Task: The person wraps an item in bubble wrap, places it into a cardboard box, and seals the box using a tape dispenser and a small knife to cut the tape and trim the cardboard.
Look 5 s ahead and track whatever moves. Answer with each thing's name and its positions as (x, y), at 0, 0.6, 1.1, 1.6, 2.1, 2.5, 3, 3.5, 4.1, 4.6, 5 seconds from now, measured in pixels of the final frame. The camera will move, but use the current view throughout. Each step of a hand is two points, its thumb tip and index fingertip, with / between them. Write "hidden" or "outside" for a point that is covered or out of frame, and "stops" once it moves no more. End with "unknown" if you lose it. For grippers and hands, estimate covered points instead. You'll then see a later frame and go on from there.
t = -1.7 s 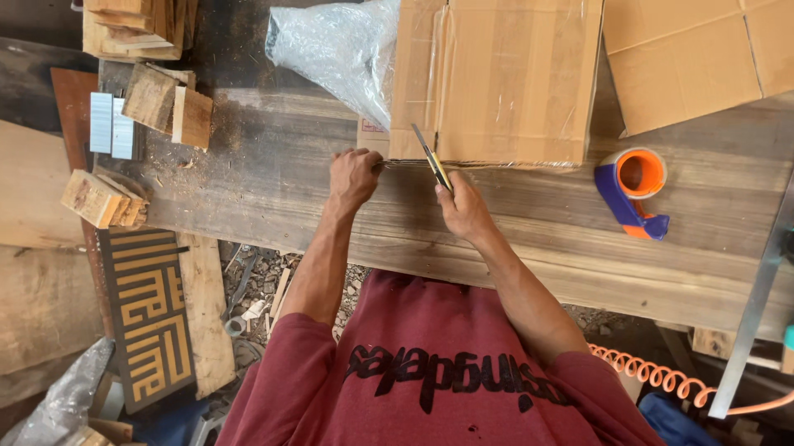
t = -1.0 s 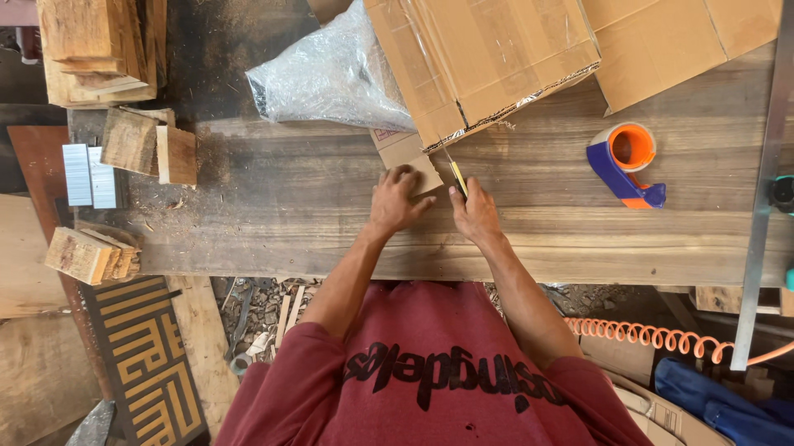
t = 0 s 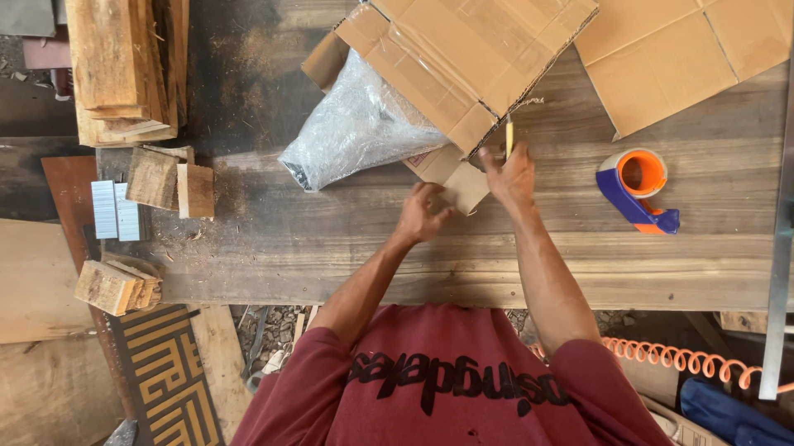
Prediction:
brown cardboard box: (469, 52) (468, 53) (465, 48) (450, 51) (429, 49) (434, 39) (432, 35) (425, 52) (431, 52) stops
bubble-wrapped item: (356, 126) (360, 125) (359, 125) (364, 133) (386, 148) (426, 146) stops
yellow utility knife: (510, 139) (467, 175) (478, 137) (481, 131) (501, 119) (482, 134) (487, 135) (465, 154) (483, 147) (483, 153) (487, 180)
left hand: (455, 216)/(448, 195) (358, 152)/(336, 180) (309, 150)/(275, 156) (344, 176)/(297, 178) (398, 210)/(342, 211) (408, 192)/(400, 186) (403, 186)/(369, 137) (385, 178)/(388, 145) (396, 185)/(383, 138) (407, 194)/(383, 136) (404, 192)/(382, 135)
right hand: (484, 151)/(505, 154) (447, 185)/(473, 172) (464, 145)/(491, 137) (470, 138)/(497, 123) (484, 125)/(494, 127) (456, 149)/(476, 133) (492, 143)/(499, 137) (469, 162)/(479, 159) (469, 146)/(491, 120) (470, 146)/(478, 152) (477, 184)/(492, 171)

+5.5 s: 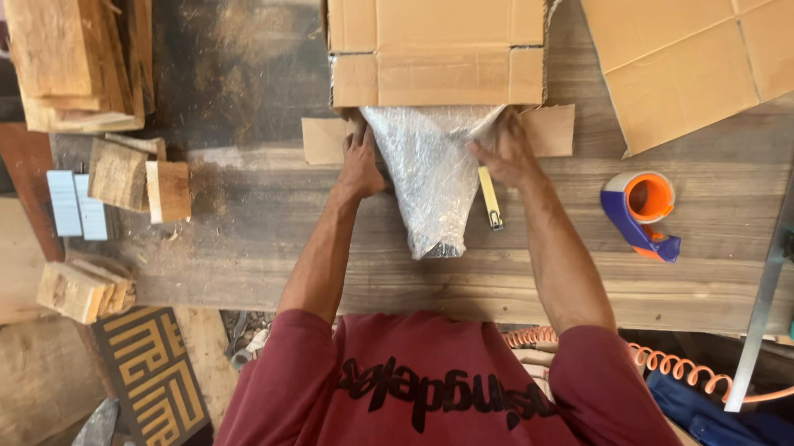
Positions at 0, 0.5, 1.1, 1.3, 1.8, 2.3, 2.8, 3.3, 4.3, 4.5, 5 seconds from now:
yellow utility knife: (488, 193) (488, 193) (488, 193) (488, 193) (488, 193) (488, 193) (502, 191) (503, 165) (492, 165) (490, 165) (487, 157)
left hand: (387, 185)/(371, 117) (394, 188)/(375, 120) (396, 186)/(380, 119) (388, 177)/(378, 120) (392, 169)/(378, 117) (400, 174)/(380, 128) (444, 204)/(409, 163) (384, 183)/(366, 139) (404, 201)/(374, 141) (408, 199)/(373, 147) (401, 190)/(374, 142)
right hand: (462, 140)/(505, 106) (463, 136)/(497, 104) (451, 148)/(498, 110) (453, 140)/(500, 109) (459, 133)/(501, 105) (477, 166)/(504, 122) (501, 183)/(505, 172) (462, 196)/(497, 144) (453, 216)/(498, 142) (452, 218)/(497, 144) (449, 208)/(497, 138)

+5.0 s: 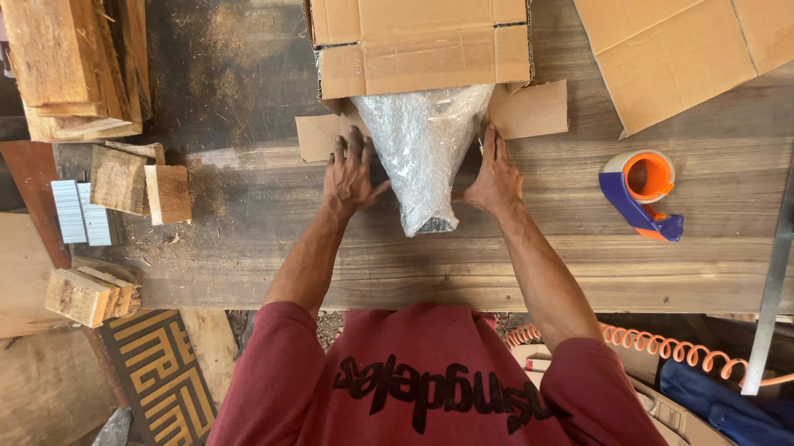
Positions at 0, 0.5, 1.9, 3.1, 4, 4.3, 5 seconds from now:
bubble-wrapped item: (422, 151) (422, 151) (407, 139) (401, 149) stops
yellow utility knife: (481, 147) (493, 145) (507, 148) (486, 142) (493, 161) (491, 167) (492, 195)
left hand: (397, 185)/(368, 139) (395, 190)/(368, 144) (465, 162)/(464, 142) (479, 192)/(463, 139) (471, 191)/(458, 137) (464, 170)/(457, 134) (478, 162)/(463, 128)
right hand: (446, 200)/(490, 127) (456, 188)/(495, 123) (499, 164)/(501, 159) (476, 147)/(479, 150) (488, 175)/(486, 175) (476, 190)/(481, 185) (493, 205)/(497, 202)

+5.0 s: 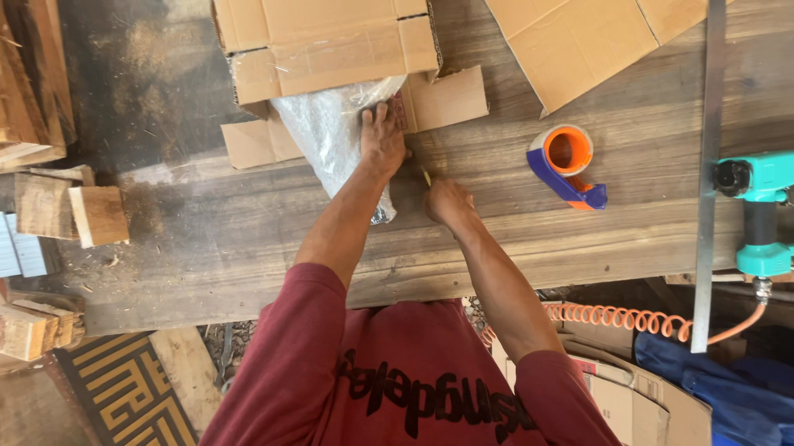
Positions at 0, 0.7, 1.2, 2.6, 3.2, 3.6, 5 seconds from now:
brown cardboard box: (329, 42) (320, 50) (325, 59) (327, 48) (328, 41) (325, 38) (324, 46)
bubble-wrapped item: (333, 139) (324, 164) stops
yellow utility knife: (428, 181) (438, 205) (438, 205) (438, 205) (438, 205) (438, 205) (432, 193)
left hand: (410, 150)/(393, 118) (397, 170)/(386, 143) (402, 158)/(394, 144) (403, 159)/(396, 153) (402, 105)/(393, 102) (416, 129)/(398, 109) (421, 158)/(424, 144)
right hand: (429, 191)/(436, 188) (430, 158)/(427, 127) (427, 154)/(427, 136) (406, 134)/(408, 132) (427, 111)/(435, 80) (436, 119)/(490, 75) (438, 210)/(439, 194)

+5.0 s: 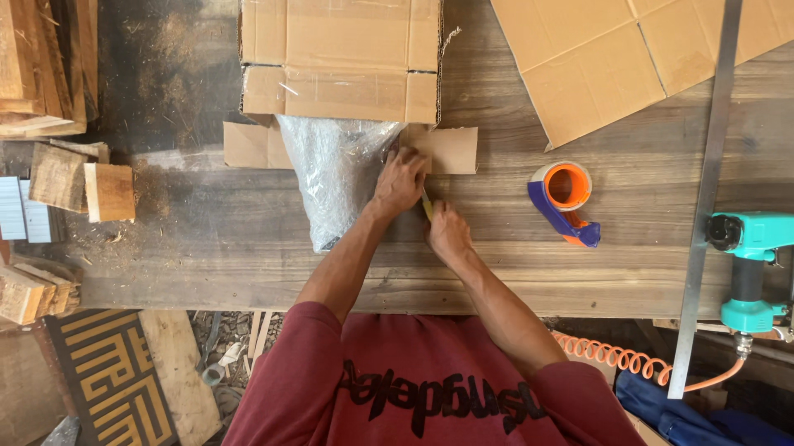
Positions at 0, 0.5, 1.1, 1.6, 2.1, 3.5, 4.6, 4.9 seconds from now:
brown cardboard box: (341, 56) (338, 56) (335, 69) (333, 75) (332, 75) (343, 46) (335, 66) (335, 66)
yellow utility knife: (428, 208) (434, 167) (430, 168) (430, 183) (427, 210) (441, 213) stops
orange and blue tape dispenser: (562, 202) (562, 202) (562, 202) (562, 202) (562, 202) (572, 205) (475, 135) (462, 123)
small square cardboard scrap: hidden hidden hidden hidden (424, 162) (469, 142) stops
left hand: (421, 173)/(427, 160) (416, 181)/(419, 165) (414, 175)/(415, 168) (413, 171)/(413, 168) (413, 171)/(416, 160) (419, 125)/(416, 110) (432, 202)/(436, 172) (430, 181)/(426, 171)
right hand: (432, 225)/(435, 210) (428, 169)/(436, 168) (428, 165)/(434, 164) (428, 187)/(435, 183) (425, 215)/(431, 213) (503, 174)/(535, 157) (484, 88)/(494, 108) (471, 72)/(476, 92)

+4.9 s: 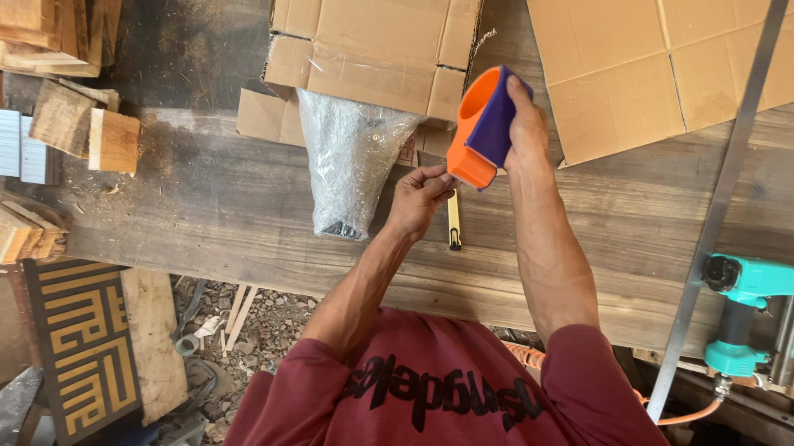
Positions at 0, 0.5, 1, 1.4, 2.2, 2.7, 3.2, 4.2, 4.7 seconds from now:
brown cardboard box: (372, 50) (372, 50) (372, 50) (370, 40) (369, 31) (372, 66) (370, 78) (371, 70) (372, 71)
orange and blue tape dispenser: (486, 128) (474, 105) (466, 127) (481, 59) (484, 45) (467, 104) (454, 108) (472, 62) (455, 67)
left hand: (447, 180)/(444, 169) (430, 197)/(426, 191) (430, 150)/(424, 150) (435, 132)/(424, 131) (431, 134)/(432, 68) (419, 187)/(422, 136) (434, 205)/(416, 151) (456, 215)/(443, 179) (432, 142)/(432, 146)
right hand: (509, 75)/(509, 97) (461, 98)/(476, 84) (437, 160)/(456, 146) (457, 78)/(468, 59) (462, 60)/(474, 46) (451, 99)/(464, 104) (444, 76)/(455, 93) (459, 32)/(468, 33) (419, 93)/(451, 79)

